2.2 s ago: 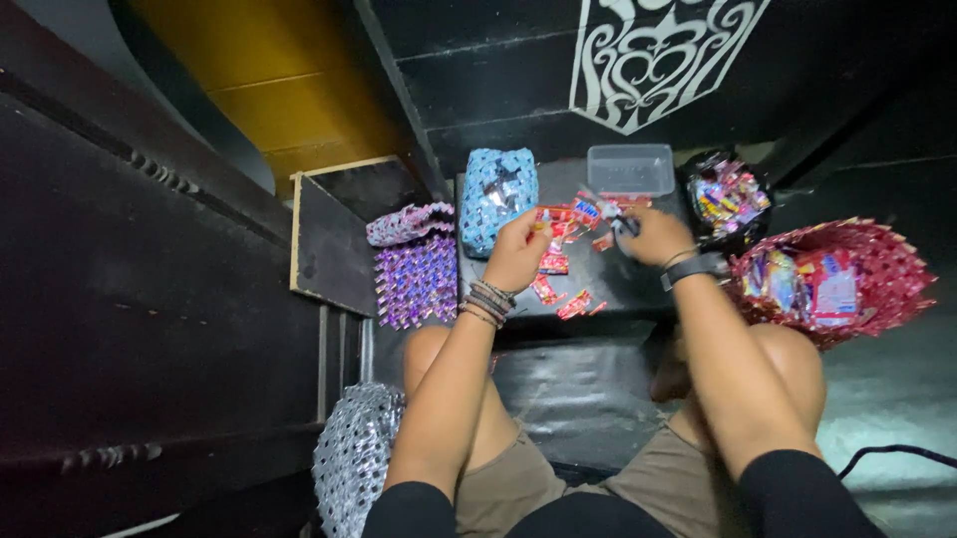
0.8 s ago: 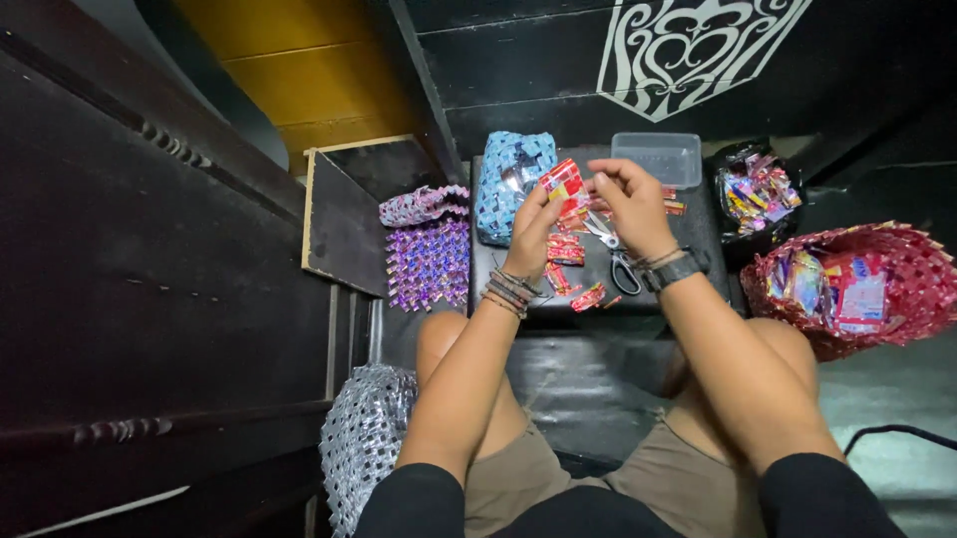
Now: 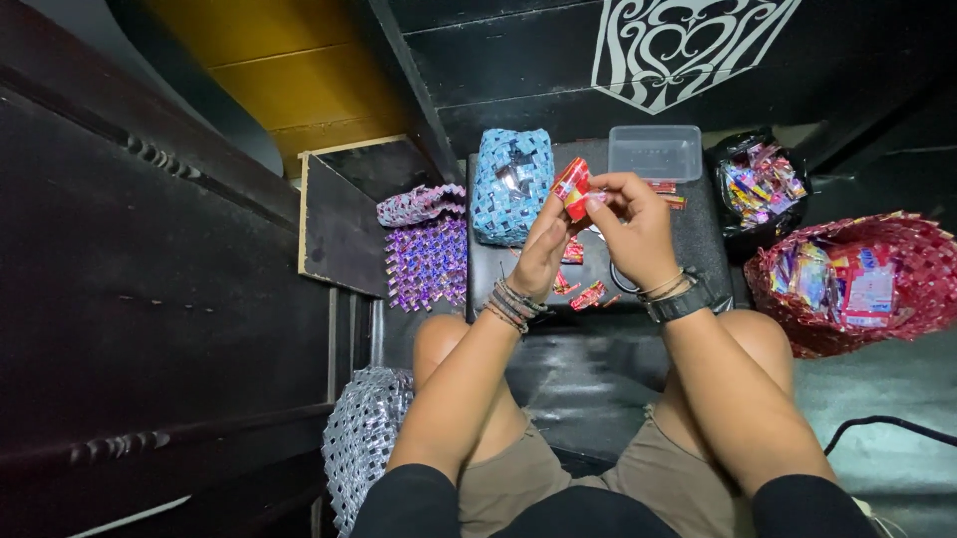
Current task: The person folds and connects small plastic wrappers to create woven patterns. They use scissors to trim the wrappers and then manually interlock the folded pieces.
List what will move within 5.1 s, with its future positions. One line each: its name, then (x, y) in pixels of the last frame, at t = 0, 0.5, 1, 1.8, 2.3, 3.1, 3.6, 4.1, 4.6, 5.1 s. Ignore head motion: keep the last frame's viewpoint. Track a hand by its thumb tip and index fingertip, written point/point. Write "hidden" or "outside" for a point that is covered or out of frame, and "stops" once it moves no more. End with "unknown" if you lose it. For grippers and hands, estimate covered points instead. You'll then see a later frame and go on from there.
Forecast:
red wrapper with silver lining: (574, 190) (585, 213) (596, 211) (577, 230) (575, 208) (569, 206) (576, 236) (576, 219) (573, 236) (576, 241)
left hand: (564, 221)/(581, 169) (581, 216)/(575, 181) (578, 214)/(582, 185) (584, 221)/(576, 200) (564, 209)/(561, 206) (549, 205)/(552, 194) (563, 219)/(574, 232) (567, 217)/(570, 230) (569, 225)/(568, 246) (567, 222)/(586, 224)
right hand: (591, 200)/(591, 177) (597, 213)/(596, 219) (610, 206)/(597, 208) (577, 232)/(582, 250) (580, 218)/(593, 179) (573, 216)/(572, 216) (597, 227)/(588, 241) (581, 226)/(576, 215) (585, 238)/(578, 249) (580, 222)/(555, 208)

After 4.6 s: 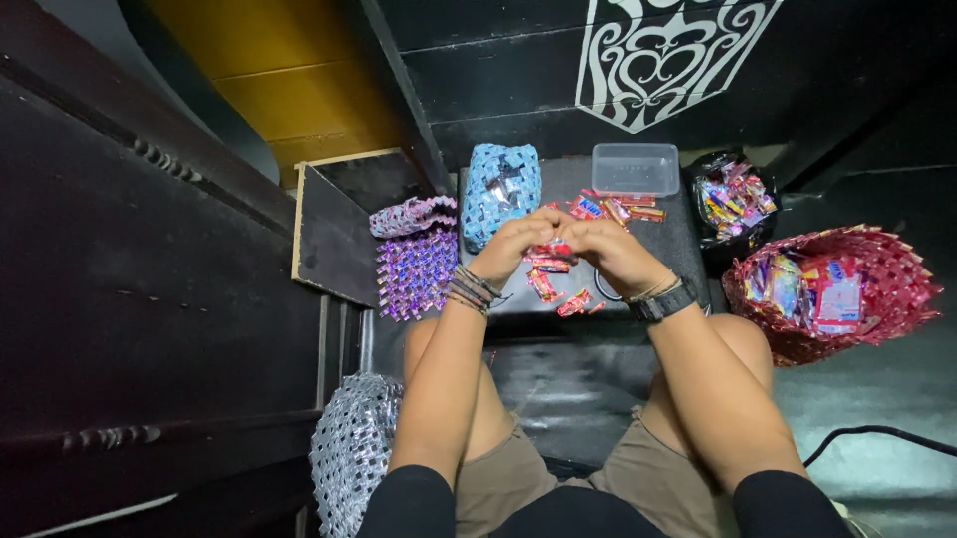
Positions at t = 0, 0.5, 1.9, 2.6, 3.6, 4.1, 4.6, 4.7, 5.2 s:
red wrapper with silver lining: (559, 242) (562, 246) (566, 210) (571, 204) (578, 202) (575, 211) stops
left hand: (555, 232)/(555, 252) (554, 230)/(572, 232) (559, 211)/(559, 220) (572, 213)/(563, 224) (572, 213)/(569, 217) (575, 218)/(567, 219) (571, 216)/(568, 222) (580, 219)/(575, 227) (582, 229)/(574, 233)
right hand: (571, 243)/(564, 254) (565, 227)/(543, 214) (577, 211)/(574, 181) (579, 210)/(590, 175) (591, 214)/(597, 178) (592, 221)/(590, 178) (584, 221)/(592, 182) (591, 222)/(594, 182) (588, 225)/(590, 190)

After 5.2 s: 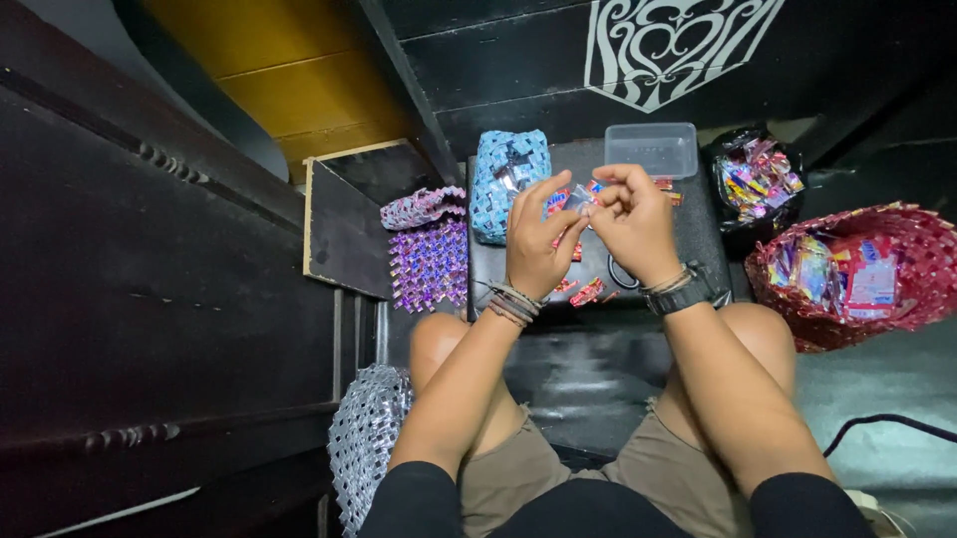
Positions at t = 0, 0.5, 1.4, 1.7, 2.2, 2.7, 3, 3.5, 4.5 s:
red wrapper with silver lining: (580, 199) (583, 203) (539, 189) (564, 194) (565, 199) (578, 195) (569, 195) (568, 205) (574, 196)
left hand: (588, 217)/(581, 221) (566, 201)/(570, 207) (530, 191)/(531, 203) (562, 202)/(560, 214) (549, 197)/(553, 212) (565, 203)/(568, 216) (557, 202)/(562, 213) (553, 202)/(556, 215) (571, 211)/(566, 213)
right hand: (596, 212)/(597, 176) (594, 206)/(595, 176) (592, 199)/(584, 170) (568, 206)/(581, 195) (577, 205)/(577, 216) (598, 204)/(591, 210) (565, 213)/(579, 209) (582, 204)/(582, 212) (584, 198)/(589, 219)

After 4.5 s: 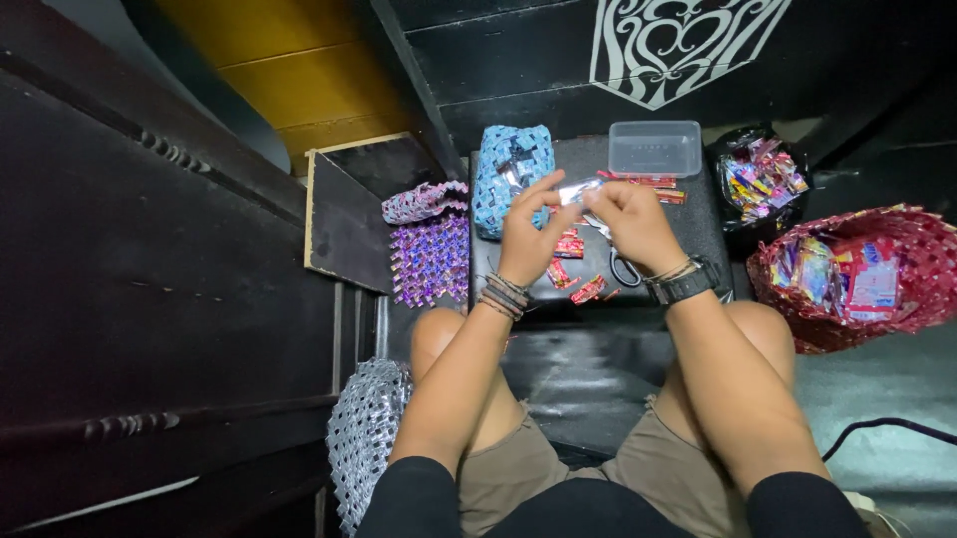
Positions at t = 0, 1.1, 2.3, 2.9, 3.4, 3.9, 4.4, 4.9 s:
red wrapper with silver lining: (579, 191) (570, 193) (562, 216) (574, 196) (581, 204) stops
left hand: (576, 207)/(571, 208) (558, 195)/(559, 209) (560, 195)/(549, 187) (567, 205)/(552, 193) (568, 196)/(565, 197) (569, 201)/(566, 195) (570, 207)/(566, 202) (560, 203)/(570, 195)
right hand: (589, 193)/(594, 215) (585, 196)/(585, 209) (564, 218)/(573, 225) (579, 205)/(588, 177) (592, 194)/(595, 185) (591, 201)/(586, 194) (591, 204)/(587, 200) (603, 203)/(591, 195)

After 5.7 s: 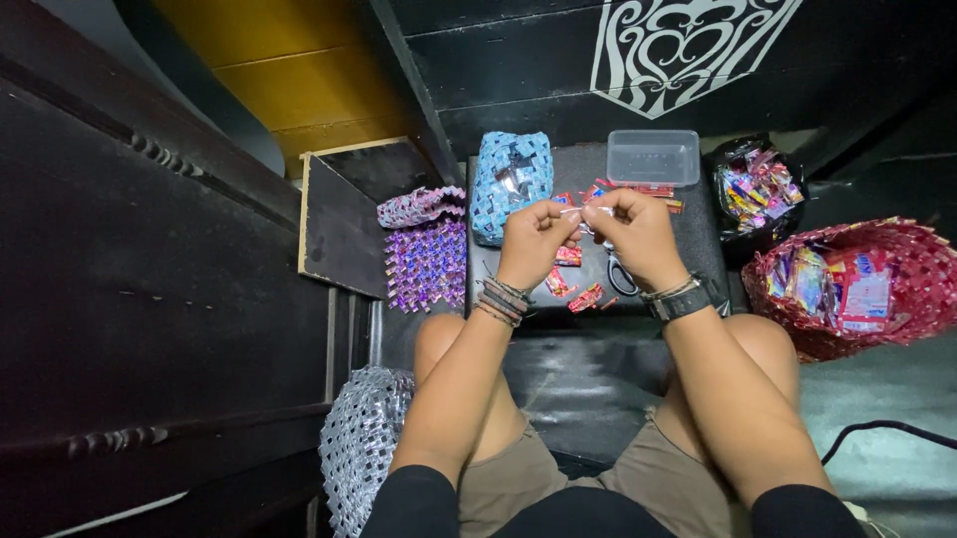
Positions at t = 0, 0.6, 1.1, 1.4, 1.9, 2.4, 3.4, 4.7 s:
left hand: (578, 216)/(577, 212) (574, 209)/(577, 205) (567, 202)/(572, 199) (562, 200)/(565, 200) (573, 204)/(574, 201) (576, 207)/(576, 204) stops
right hand: (583, 211)/(587, 205) (587, 206)/(592, 202) (601, 193)/(596, 197) (590, 199)/(591, 191) (598, 189)/(597, 202) (594, 196)/(591, 219) (592, 190)/(590, 205) (605, 191)/(601, 208)

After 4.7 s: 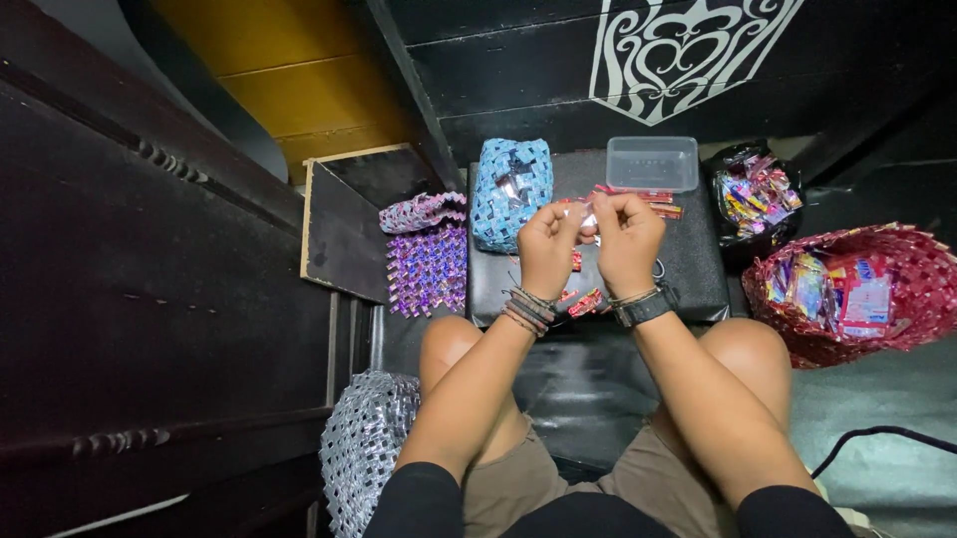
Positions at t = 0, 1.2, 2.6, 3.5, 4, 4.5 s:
left hand: (580, 207)/(585, 211) (578, 208)/(575, 203) (569, 203)/(570, 208) (562, 201)/(570, 206) stops
right hand: (604, 194)/(601, 211) (605, 195)/(598, 209) (596, 193)/(595, 205) (590, 196)/(588, 204) (603, 198)/(595, 205) (593, 208)/(588, 196)

